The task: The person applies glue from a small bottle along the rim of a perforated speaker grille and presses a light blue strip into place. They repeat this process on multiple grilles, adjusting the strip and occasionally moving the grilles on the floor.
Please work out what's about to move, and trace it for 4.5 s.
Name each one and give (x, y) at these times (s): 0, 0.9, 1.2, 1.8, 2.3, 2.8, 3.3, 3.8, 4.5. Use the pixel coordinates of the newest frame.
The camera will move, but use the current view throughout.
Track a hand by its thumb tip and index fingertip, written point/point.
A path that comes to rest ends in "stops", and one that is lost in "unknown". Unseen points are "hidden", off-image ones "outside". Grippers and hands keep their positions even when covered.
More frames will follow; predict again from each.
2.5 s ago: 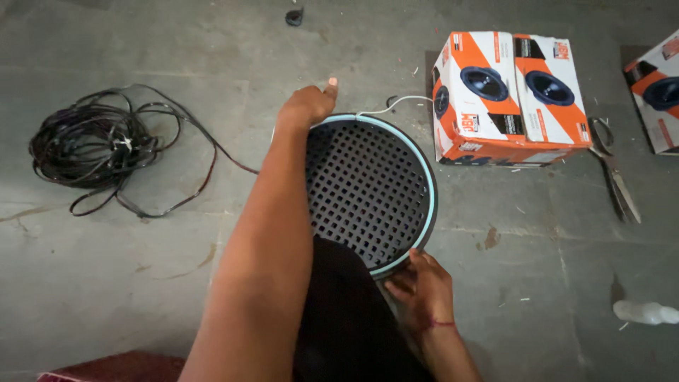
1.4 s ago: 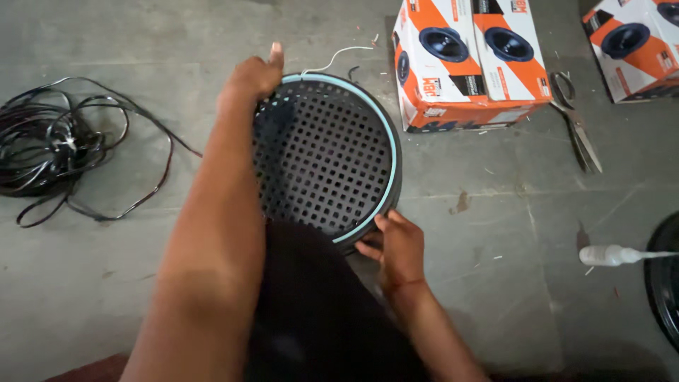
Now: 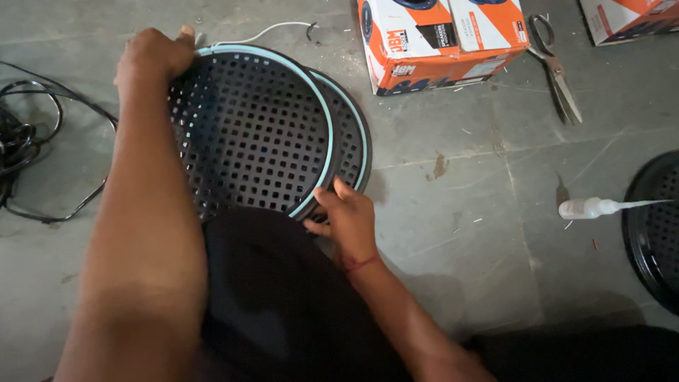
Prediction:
perforated speaker grille with light blue rim: (248, 136) (274, 136) (274, 137) (284, 134) (287, 134) (293, 139) (335, 202) stops
left hand: (191, 31)/(160, 45) (228, 31)/(208, 50) (227, 30)/(206, 50) (249, 41)/(227, 57) (250, 48)/(230, 66) (248, 49)/(230, 64) outside (421, 189)/(383, 125) outside/(608, 195)
right hand: (321, 192)/(317, 181) (342, 193)/(349, 178) (337, 193)/(341, 184) (345, 188)/(351, 196) (354, 185)/(373, 176) (362, 184)/(364, 177) (413, 230)/(421, 199) (584, 286)/(584, 254) (583, 309)/(570, 277)

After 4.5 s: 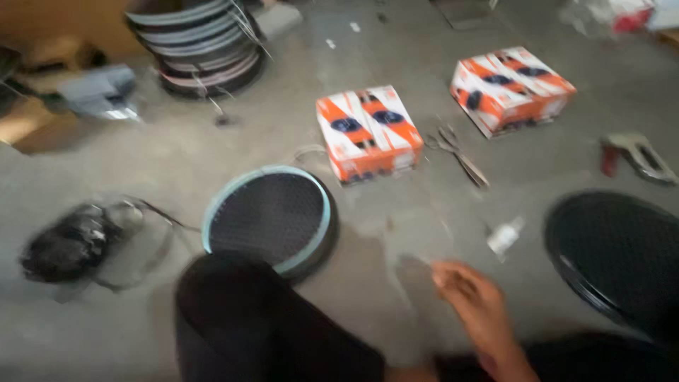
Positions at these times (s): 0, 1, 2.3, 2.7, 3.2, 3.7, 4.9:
perforated speaker grille with light blue rim: (267, 220) (267, 220) (277, 226) (281, 232) (283, 232) (283, 234) (275, 233)
left hand: (314, 188)/(303, 162) (308, 142)/(296, 125) (247, 192)/(231, 206) (251, 192)/(235, 203) (251, 186)/(237, 198) (253, 188)/(239, 199) (356, 218)/(356, 208)
right hand: (442, 280)/(434, 264) (429, 286)/(423, 279) (331, 245)/(341, 234) (335, 248)/(346, 239) (343, 247)/(356, 236) (358, 255)/(366, 240) (510, 269)/(525, 268)

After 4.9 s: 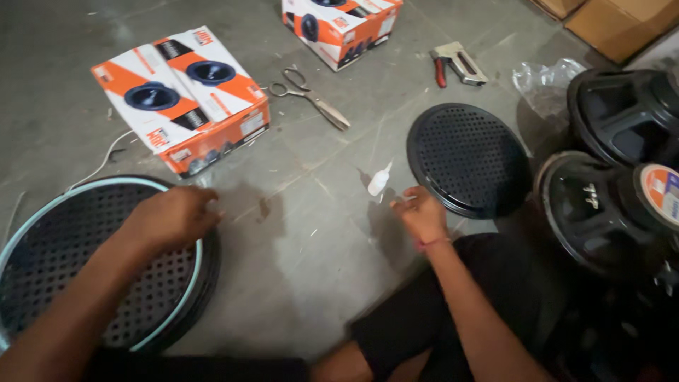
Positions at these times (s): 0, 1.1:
left hand: (215, 217)/(211, 201) (377, 201)/(372, 170)
right hand: (393, 202)/(404, 196) (438, 208)/(451, 164)

